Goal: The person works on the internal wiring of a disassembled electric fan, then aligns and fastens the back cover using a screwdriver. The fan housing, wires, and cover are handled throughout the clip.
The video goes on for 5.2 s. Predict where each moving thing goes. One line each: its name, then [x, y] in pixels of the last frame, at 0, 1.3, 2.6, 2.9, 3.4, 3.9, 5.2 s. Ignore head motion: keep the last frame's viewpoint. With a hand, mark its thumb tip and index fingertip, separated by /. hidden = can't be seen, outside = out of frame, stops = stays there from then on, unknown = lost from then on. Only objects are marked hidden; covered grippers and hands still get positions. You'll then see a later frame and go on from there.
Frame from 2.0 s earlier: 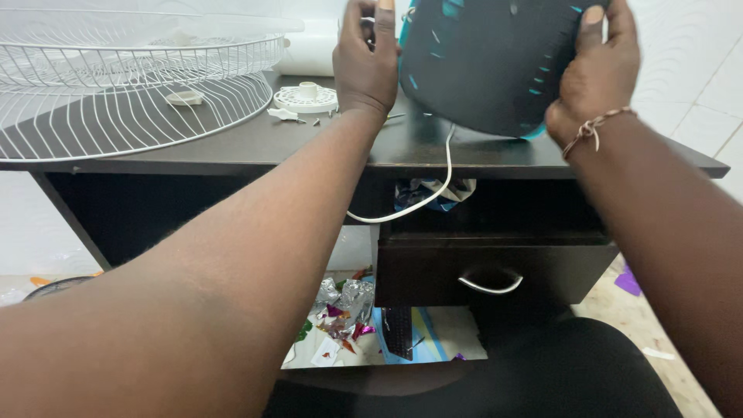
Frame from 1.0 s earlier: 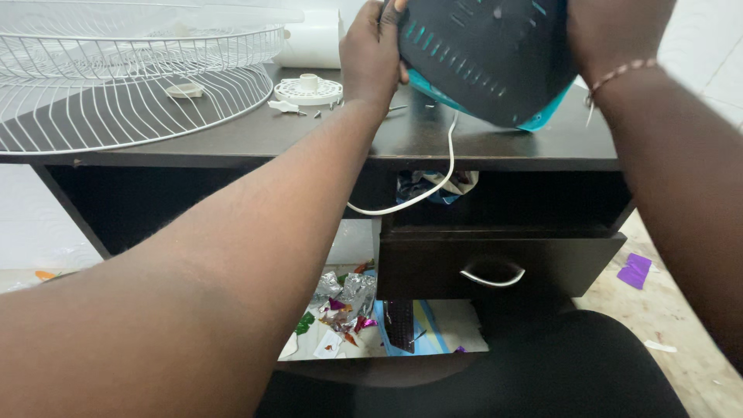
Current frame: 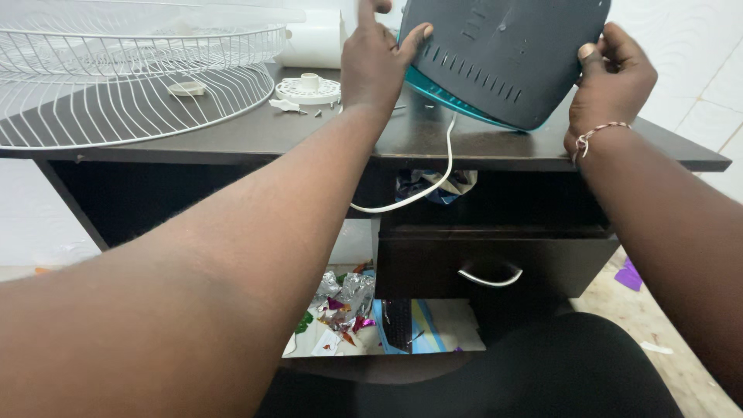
dark grey vented fan base cover: [504, 44] [501, 43] [490, 48] [483, 47] [483, 51] [472, 51] [474, 47]
teal fan housing: [432, 89] outside hidden hidden hidden [457, 129] hidden
left hand: [429, 29]/[396, 23] [433, 55]/outside [419, 63]/outside [425, 53]/outside [429, 58]/[381, 2] [313, 81]/[316, 77] [382, 84]/[384, 82]
right hand: [584, 50]/[600, 27] [577, 44]/[604, 29] [566, 42]/[575, 15] [559, 42]/[572, 17] [520, 69]/[547, 44] [510, 74]/[543, 45] [512, 75]/[547, 45]

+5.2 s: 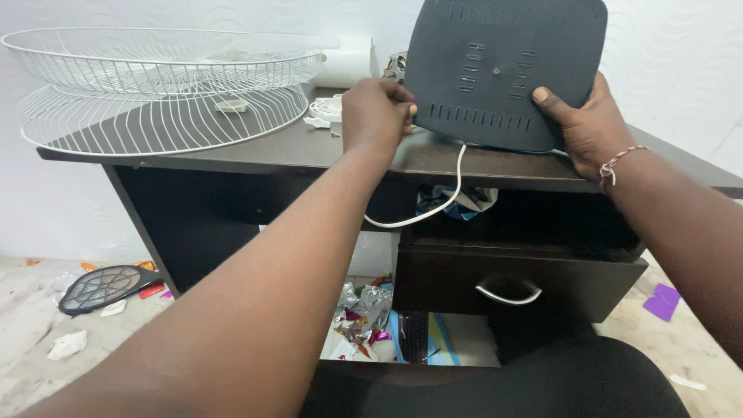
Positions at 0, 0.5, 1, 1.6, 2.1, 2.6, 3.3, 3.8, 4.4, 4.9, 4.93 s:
dark grey vented fan base cover: [499, 72] [500, 71] [501, 72] [500, 73] [501, 74] [501, 74] [513, 64] [517, 56] stops
left hand: [411, 105]/[413, 103] [418, 124]/[414, 117] [412, 120]/[406, 120] [414, 116]/[405, 103] [418, 116]/[413, 96] [417, 113]/[412, 95] [416, 130]/[414, 112] [416, 127]/[412, 118] [419, 121]/[411, 121] stops
right hand: [535, 98]/[571, 71] [535, 99]/[572, 70] [536, 98]/[571, 71] [536, 99]/[571, 71] [536, 100]/[574, 73] [573, 80]/[623, 38] [356, 112]/[357, 109] [360, 123]/[376, 127] [355, 131]/[381, 131] [351, 125]/[380, 122] [350, 125]/[380, 120]

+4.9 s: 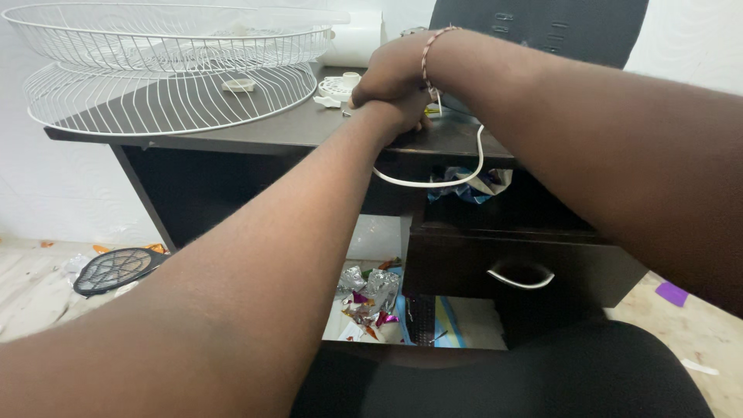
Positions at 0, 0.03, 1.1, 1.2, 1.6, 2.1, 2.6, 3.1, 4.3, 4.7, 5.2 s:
dark grey vented fan base cover: [536, 30] [537, 30] [531, 42] [535, 43] [563, 50] [537, 45] [536, 46] [535, 47] [538, 49] stops
yellow-handled screwdriver: [432, 109] [432, 109] [361, 37] [368, 20] [488, 53] [484, 86] [470, 92] [466, 94] [470, 94] [475, 89] [475, 105]
left hand: [434, 95]/[423, 105] [434, 95]/[423, 105] [431, 89]/[437, 88] [429, 90]/[438, 86] [434, 96]/[418, 62] [448, 104]/[435, 88] [447, 108]/[438, 90] [448, 106]/[439, 95] [452, 108]/[440, 92] [454, 106]/[438, 94] [452, 106]/[438, 75]
right hand: [361, 102]/[390, 99] [360, 102]/[390, 98] [358, 48]/[354, 36] [366, 34]/[366, 19] [470, 63]/[476, 42] [462, 95]/[476, 76] [465, 107]/[465, 82] [462, 107]/[459, 87] [457, 103]/[463, 84] [460, 101]/[466, 81] [462, 105]/[471, 91]

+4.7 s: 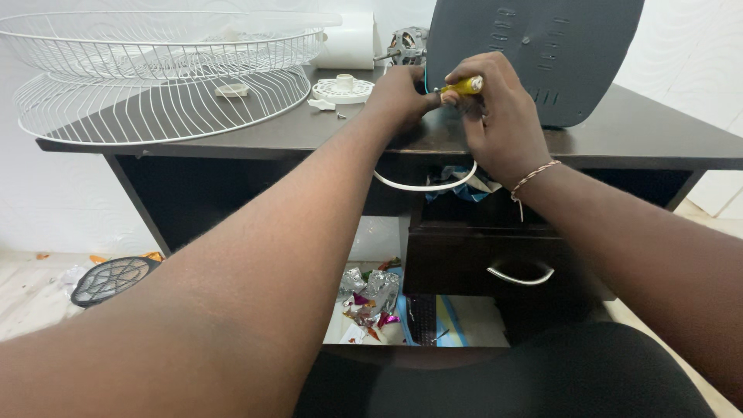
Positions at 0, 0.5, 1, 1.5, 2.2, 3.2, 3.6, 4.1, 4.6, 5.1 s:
dark grey vented fan base cover: [531, 42] [533, 41] [545, 42] [554, 40] [552, 43] [552, 41] [550, 35] [550, 39] stops
teal fan housing: [426, 77] [429, 77] [441, 68] [449, 59] [452, 57] [451, 56] [451, 44] [450, 51] stops
yellow-handled screwdriver: [463, 86] [464, 102] [466, 100] [489, 106] [489, 112] [480, 111] [475, 106] stops
small metal screw: [437, 89] [438, 91] [455, 97] [461, 97] [464, 98] hidden hidden hidden hidden hidden
left hand: [445, 104]/[428, 92] [443, 103]/[429, 72] [459, 109]/[440, 84] [465, 79]/[458, 72] [468, 87]/[456, 78] [468, 91]/[456, 79] [467, 91]/[457, 80] [466, 92]/[457, 78] [464, 93]/[450, 76] [463, 95]/[448, 79]
right hand: [449, 99]/[454, 78] [451, 103]/[460, 88] [477, 89]/[477, 106] [479, 102]/[484, 101] [486, 120]/[498, 117] [487, 105]/[492, 140] [481, 110]/[489, 136] [475, 115]/[491, 126] [473, 106]/[484, 135] [481, 105]/[488, 138]

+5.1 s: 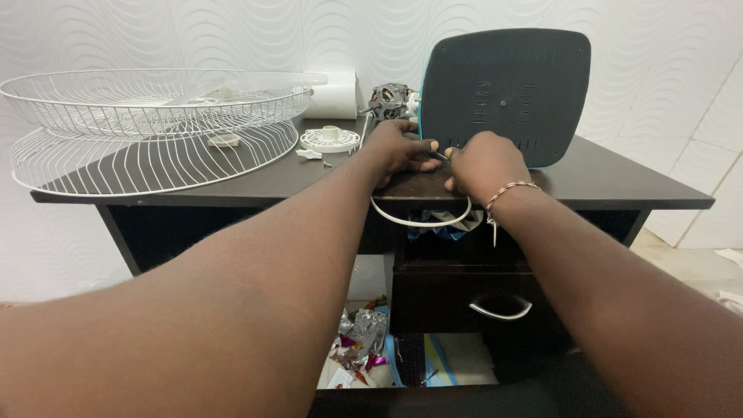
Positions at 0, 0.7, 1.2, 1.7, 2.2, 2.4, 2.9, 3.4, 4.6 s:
right hand: [450, 154]/[459, 182] [450, 154]/[459, 180] [447, 163]/[459, 182] [433, 164]/[463, 177] [443, 157]/[467, 172] [443, 166]/[463, 177] [446, 154]/[464, 177] [449, 167]/[458, 179] [454, 159]/[459, 174]

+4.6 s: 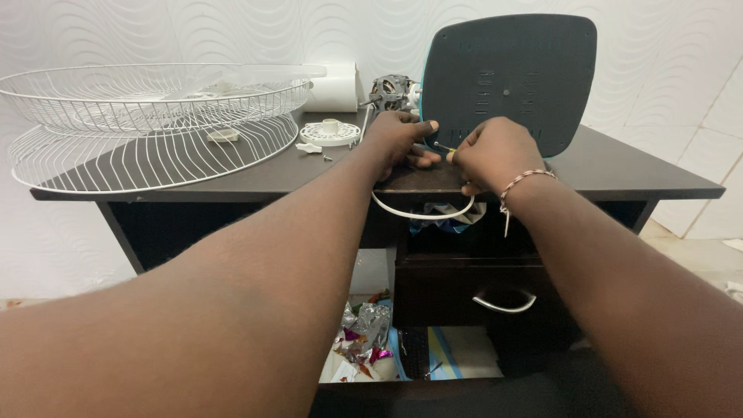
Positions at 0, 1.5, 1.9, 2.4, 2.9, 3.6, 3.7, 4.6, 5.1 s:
right hand: [456, 152]/[462, 167] [458, 152]/[470, 161] [446, 157]/[476, 155] [460, 146]/[482, 168] [460, 146]/[479, 172] [456, 146]/[479, 167] [454, 150]/[476, 165] [455, 150]/[451, 172] [459, 147]/[482, 164]

